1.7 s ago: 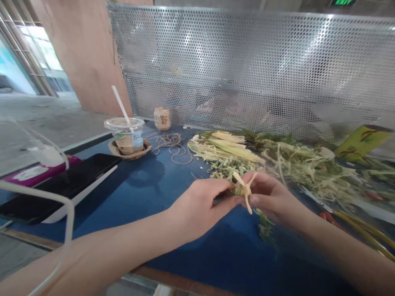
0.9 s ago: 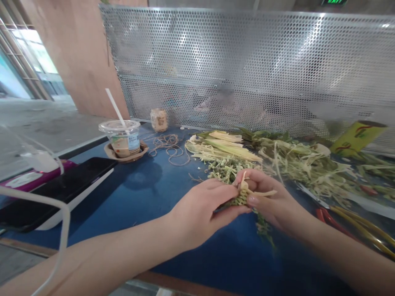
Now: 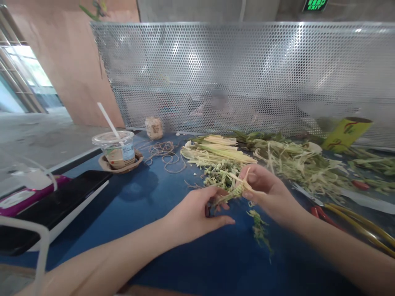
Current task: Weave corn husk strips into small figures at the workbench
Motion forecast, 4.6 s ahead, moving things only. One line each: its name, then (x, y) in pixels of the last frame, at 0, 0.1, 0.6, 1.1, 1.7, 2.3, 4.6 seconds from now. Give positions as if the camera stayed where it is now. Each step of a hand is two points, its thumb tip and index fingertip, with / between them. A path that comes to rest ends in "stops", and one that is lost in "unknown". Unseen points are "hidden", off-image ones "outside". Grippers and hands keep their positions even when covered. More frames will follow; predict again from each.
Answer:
woven corn husk figure: (233, 192) (233, 192) (234, 195) (234, 185) (206, 162) (177, 188) hidden
left hand: (237, 227)/(229, 205) (233, 213)/(229, 212) (236, 209)/(226, 179) (236, 180)/(232, 184) (208, 156)/(207, 160) (187, 162)/(191, 173) unknown
right hand: (241, 191)/(244, 184) (242, 187)/(245, 182) (237, 204)/(238, 191) (231, 187)/(234, 155) (256, 163)/(251, 169) (269, 160)/(264, 146) (125, 272)/(125, 238)

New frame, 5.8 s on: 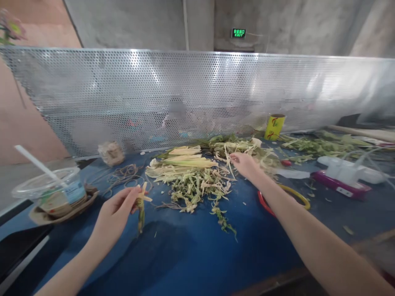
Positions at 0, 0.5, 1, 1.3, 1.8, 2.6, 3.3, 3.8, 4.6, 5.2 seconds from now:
woven corn husk figure: (141, 207) (142, 200) (143, 210) (140, 210) (143, 219) (149, 238) stops
pale tapered corn husk: hidden hidden (186, 149) (181, 150) (174, 133) (164, 198) (174, 203) (180, 224) (179, 255) (176, 256)
left hand: (140, 191)/(143, 196) (141, 201)/(143, 204) (146, 216)/(148, 213) (144, 218)/(149, 213) (151, 217)/(149, 225) (147, 195)/(151, 204) (173, 188)/(172, 200) (171, 197)/(171, 194) (174, 203)/(169, 216) (168, 195)/(167, 206)
right hand: (229, 158)/(227, 157) (221, 170)/(221, 165) (199, 151)/(199, 148) (188, 151)/(188, 149) (186, 136)/(187, 133) (174, 183)/(175, 179) (176, 193)/(177, 186) (182, 202)/(188, 205) (176, 197)/(181, 207) (180, 184)/(186, 193)

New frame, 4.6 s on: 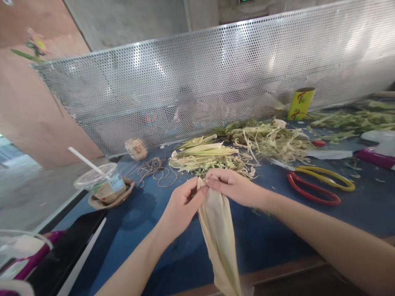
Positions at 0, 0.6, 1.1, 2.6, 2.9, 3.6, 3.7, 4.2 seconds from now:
pale tapered corn husk: (219, 230) (218, 231) (214, 205) (231, 166) (220, 180) (221, 194) (222, 210) (221, 229)
narrow pale corn husk piece: hidden hidden (201, 198) (204, 145) stops
left hand: (206, 187)/(202, 198) (199, 179)/(199, 190) (204, 185)/(200, 181) (197, 128)/(196, 128) (226, 175)/(220, 170) (208, 179)/(204, 188) (206, 182)/(202, 192) (207, 186)/(205, 201)
right hand: (207, 181)/(212, 191) (211, 168)/(216, 177) (204, 185)/(208, 190) (224, 153)/(230, 159) (219, 163)/(220, 163) (213, 184)/(217, 186) (211, 184)/(217, 187) (208, 188)/(216, 195)

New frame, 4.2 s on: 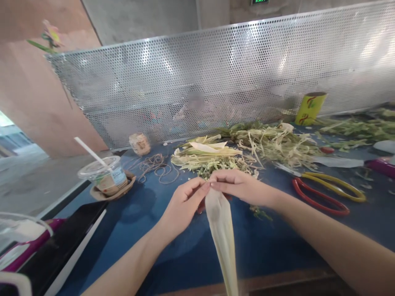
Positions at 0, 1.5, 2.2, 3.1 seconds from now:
pale tapered corn husk: (222, 230) (221, 235) (218, 218) (222, 199)
left hand: (209, 186)/(206, 200) (209, 198)/(204, 207) (206, 186)/(206, 196) (230, 191)/(226, 200)
right hand: (210, 187)/(218, 195) (210, 193)/(220, 203) (210, 187)/(214, 195) (314, 189)/(316, 189)

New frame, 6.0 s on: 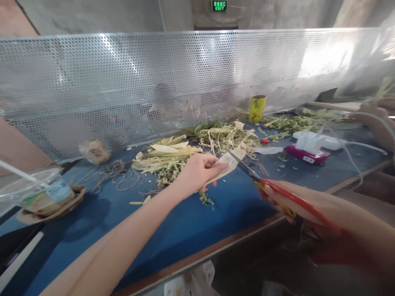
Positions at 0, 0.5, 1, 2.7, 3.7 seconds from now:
pale tapered corn husk: (222, 168) (218, 167) (214, 168) (203, 160) (159, 195)
red and yellow handled scissors: hidden (266, 186) (265, 188) (241, 157) (157, 168)
left hand: (228, 165)/(223, 176) (226, 164)/(220, 173) (225, 166)/(219, 175) (212, 154)/(211, 160) (162, 182)/(157, 187)

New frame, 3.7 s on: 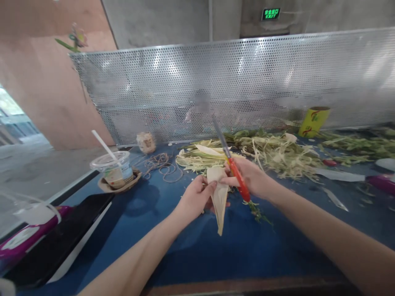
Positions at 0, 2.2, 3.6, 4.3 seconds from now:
pale tapered corn husk: (218, 194) (216, 194) (227, 222) (213, 215)
red and yellow handled scissors: (232, 166) (306, 200) stops
left hand: (221, 180)/(213, 184) (209, 177)/(207, 172) (215, 191)/(218, 188) (212, 189)/(210, 189)

